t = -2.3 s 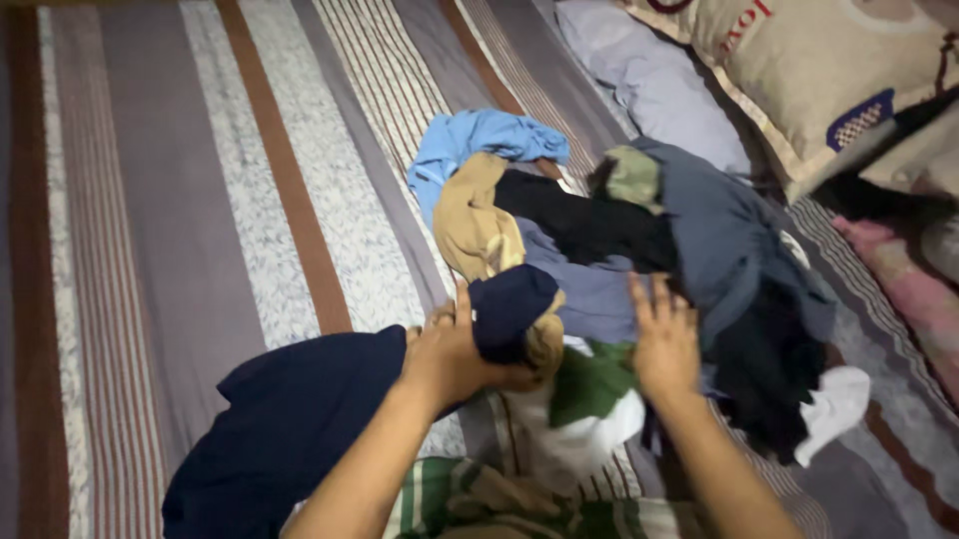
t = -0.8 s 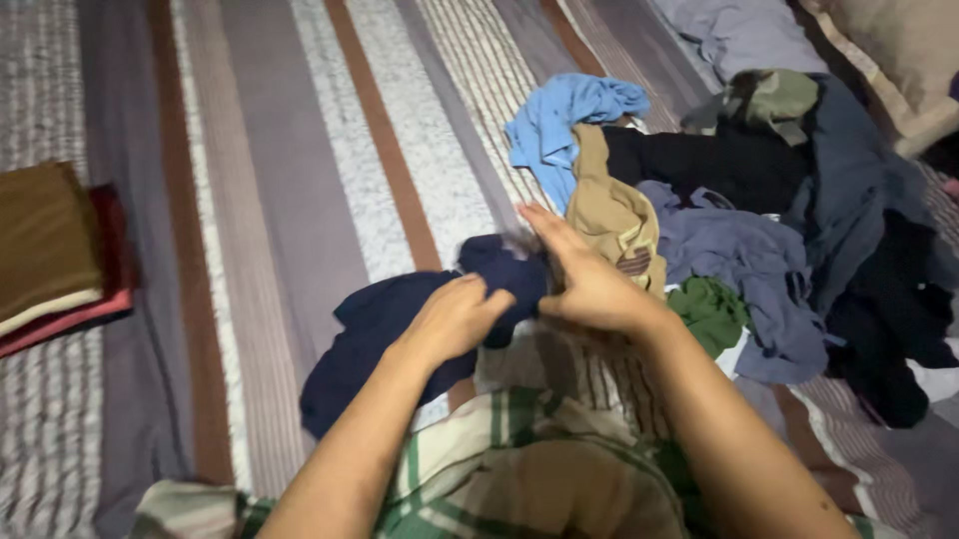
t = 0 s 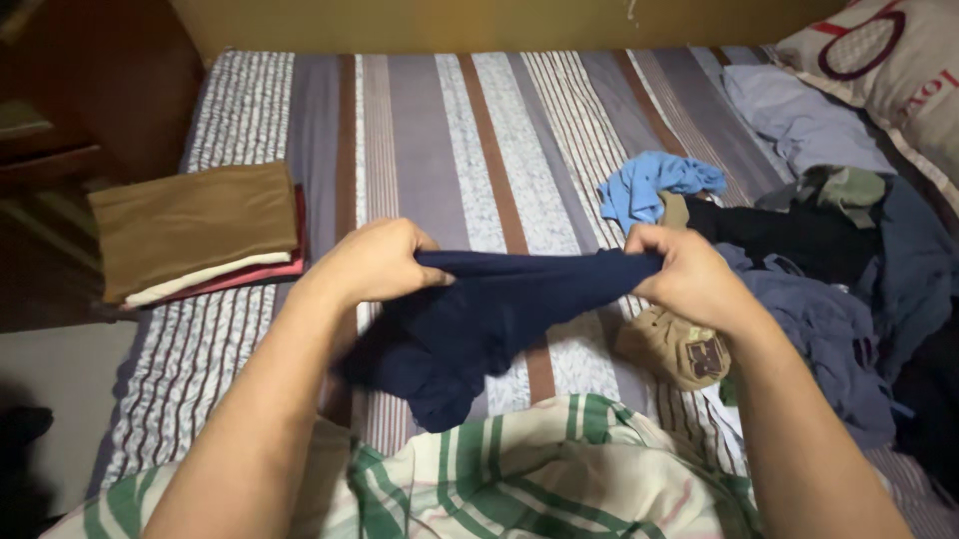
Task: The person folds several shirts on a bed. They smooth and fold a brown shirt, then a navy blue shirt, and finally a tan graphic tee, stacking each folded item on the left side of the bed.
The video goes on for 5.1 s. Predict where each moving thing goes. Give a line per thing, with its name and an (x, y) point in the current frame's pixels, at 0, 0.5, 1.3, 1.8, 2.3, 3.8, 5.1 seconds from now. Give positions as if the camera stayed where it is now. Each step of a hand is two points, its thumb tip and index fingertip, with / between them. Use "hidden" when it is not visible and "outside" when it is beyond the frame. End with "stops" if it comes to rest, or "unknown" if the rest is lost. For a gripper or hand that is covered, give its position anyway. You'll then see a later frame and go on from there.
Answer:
navy blue shirt: (472, 317) (467, 351) (447, 335) (438, 294) (468, 337) (528, 323) (487, 282)
left hand: (446, 285)/(433, 274) (475, 311)/(478, 285) (502, 307)/(495, 286) (409, 221)/(404, 212) (519, 274)/(513, 249) (468, 252)/(468, 257) (306, 138)/(315, 120)
right hand: (622, 288)/(630, 275) (515, 324)/(512, 301) (502, 276)/(502, 264) (590, 252)/(590, 242) (540, 251)/(525, 257) (662, 180)/(615, 190) (766, 239)/(762, 223)

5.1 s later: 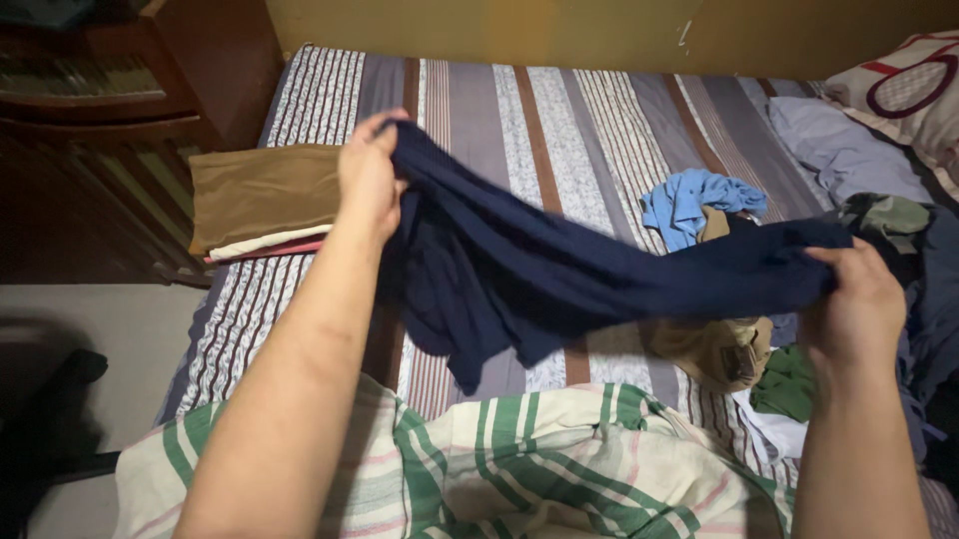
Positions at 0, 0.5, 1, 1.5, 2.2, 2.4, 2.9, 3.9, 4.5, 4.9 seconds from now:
navy blue shirt: (547, 273) (504, 288) (513, 253) (514, 286) (489, 273) (505, 277) (522, 275) (493, 284) (488, 253) (483, 284)
left hand: (394, 126)/(404, 110) (474, 175)/(489, 145) (492, 145)/(489, 54) (564, 179)/(543, 158) (522, 289)/(523, 298) (429, 205)/(432, 223) (511, 290)/(515, 313) (434, 278)/(437, 278) (416, 185)/(426, 213) (443, 246)/(435, 261)
right hand: (824, 255)/(822, 239) (683, 337)/(682, 308) (548, 308)/(549, 302) (597, 266)/(569, 258) (599, 237)/(569, 275) (651, 191)/(636, 211) (643, 191)/(603, 220) (683, 223)/(676, 216) (661, 184)/(664, 197) (646, 184)/(643, 187)

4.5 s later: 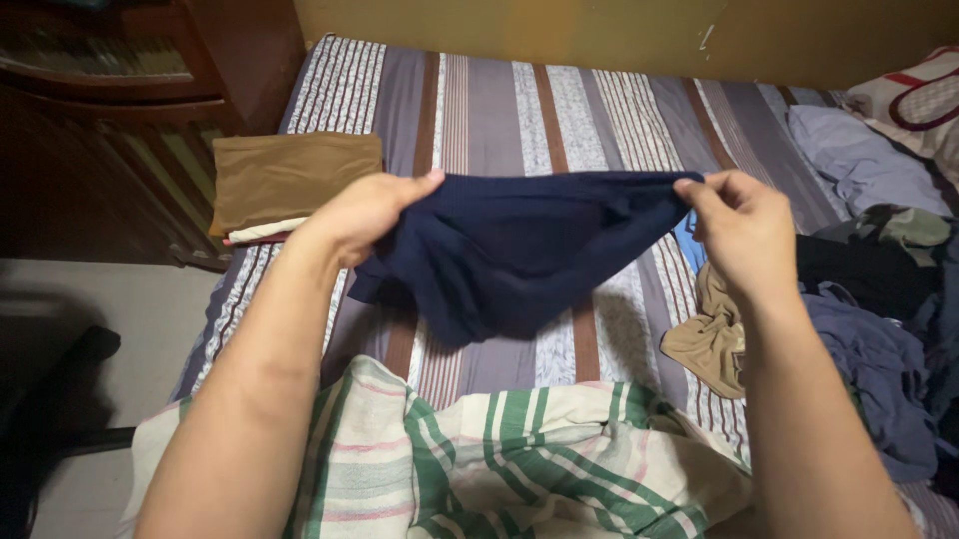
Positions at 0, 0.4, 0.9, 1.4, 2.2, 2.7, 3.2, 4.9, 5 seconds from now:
navy blue shirt: (506, 252) (502, 282) (487, 317) (498, 299) (546, 302) (489, 291) outside (559, 69) (592, 80)
left hand: (436, 180)/(445, 209) (462, 242)/(452, 257) (578, 258)/(565, 248) (508, 159)/(486, 171) (468, 329)/(456, 298) (421, 224)/(414, 212) outside unknown
right hand: (686, 187)/(689, 200) (672, 186)/(668, 189) (591, 229)/(580, 219) (552, 314)/(561, 313) (631, 308)/(608, 283) (594, 264)/(615, 258) (747, 25)/outside (807, 65)/(804, 30) (803, 114)/(806, 83)

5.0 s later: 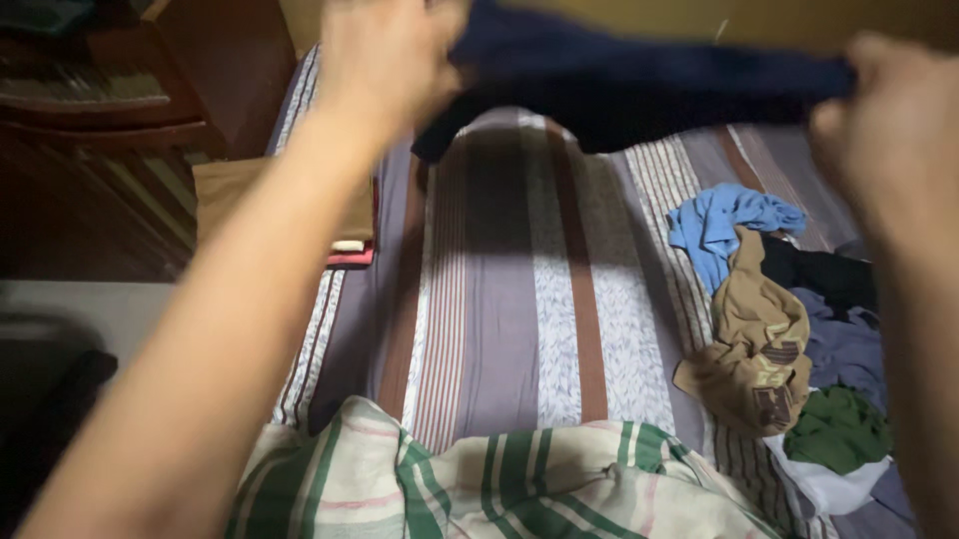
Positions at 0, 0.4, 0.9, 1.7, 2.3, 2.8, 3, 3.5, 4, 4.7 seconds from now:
navy blue shirt: (599, 82) (521, 252) (527, 295) (519, 318) (521, 326) (521, 326) (521, 326) (518, 296) (536, 322) (530, 328)
left hand: (443, 59)/(440, 14) (452, 368)/(443, 343) (440, 457)/(448, 426) (449, 477)/(434, 453) (427, 295)/(415, 300) (415, 241)/(411, 237) (419, 207)/(415, 188) (389, 136)/(380, 137) (397, 165)/(397, 165) (409, 193)/(398, 173)
right hand: (837, 123)/(841, 88) (635, 386)/(643, 350) (660, 463)/(639, 427) (649, 471)/(647, 450) (536, 423)/(543, 424) (436, 375)/(428, 368) (407, 319)/(419, 305) (416, 301)/(428, 300) (477, 384)/(467, 385) (611, 192)/(626, 174)

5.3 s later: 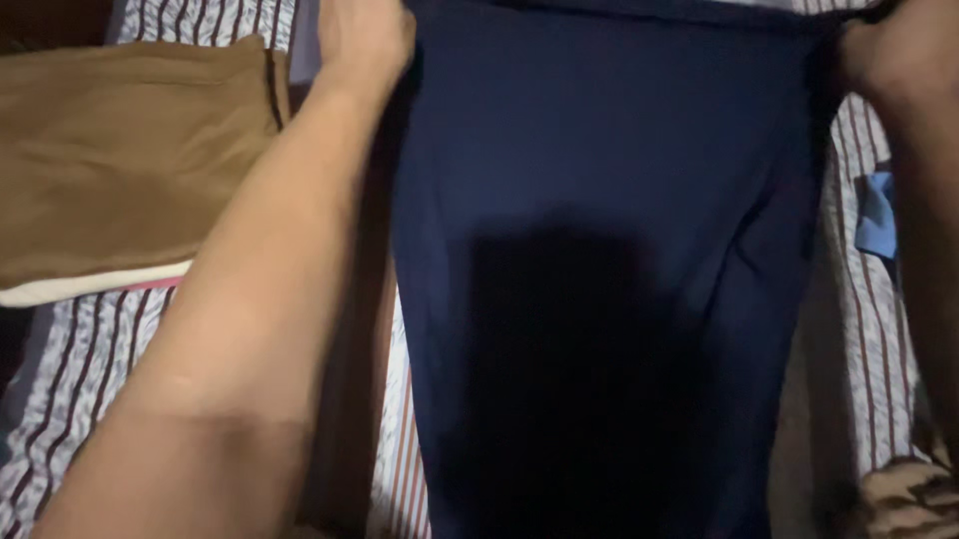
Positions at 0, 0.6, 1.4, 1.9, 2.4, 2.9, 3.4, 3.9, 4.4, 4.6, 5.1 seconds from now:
navy blue shirt: (596, 269) (570, 273) (570, 273) (561, 261) (563, 257) (563, 283) (558, 288) (565, 335) (576, 378) (571, 386) (567, 327)
left hand: (395, 8)/(384, 2) (465, 147)/(422, 106) (464, 349)/(423, 346) (433, 373)/(432, 381) (455, 431)/(441, 405) (419, 492)/(404, 490) outside/(384, 536) outside outside outside outside
right hand: (872, 48)/(889, 25) (784, 158)/(777, 159) (696, 374)/(712, 373) (699, 444)/(737, 466) (737, 479)/(710, 463) outside/(734, 526) (799, 516)/(790, 512) outside outside outside (831, 536)/(808, 522)

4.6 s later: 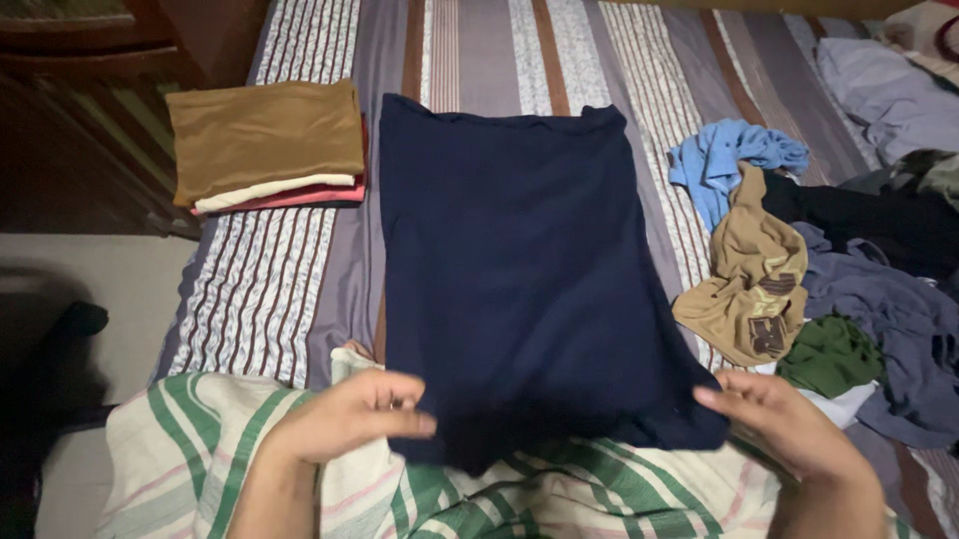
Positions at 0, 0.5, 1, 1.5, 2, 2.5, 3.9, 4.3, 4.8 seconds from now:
navy blue shirt: (527, 281) (525, 257) (523, 255) (523, 255) (523, 255) (526, 258) (526, 240) stops
left hand: (431, 422)/(398, 416) (443, 354)/(435, 355) (441, 277)/(429, 261) (460, 221)/(453, 200) (447, 129)/(448, 104) (423, 123)/(405, 101) (397, 108)/(381, 100) (384, 99)/(374, 92) (387, 90)/(377, 85)
right hand: (703, 391)/(726, 407) (697, 352)/(687, 355) (664, 310)/(644, 298) (611, 223)/(605, 206) (628, 141)/(611, 107) (636, 130)/(644, 115) (650, 115)/(644, 113) (665, 124)/(672, 117) (651, 109)/(660, 105)

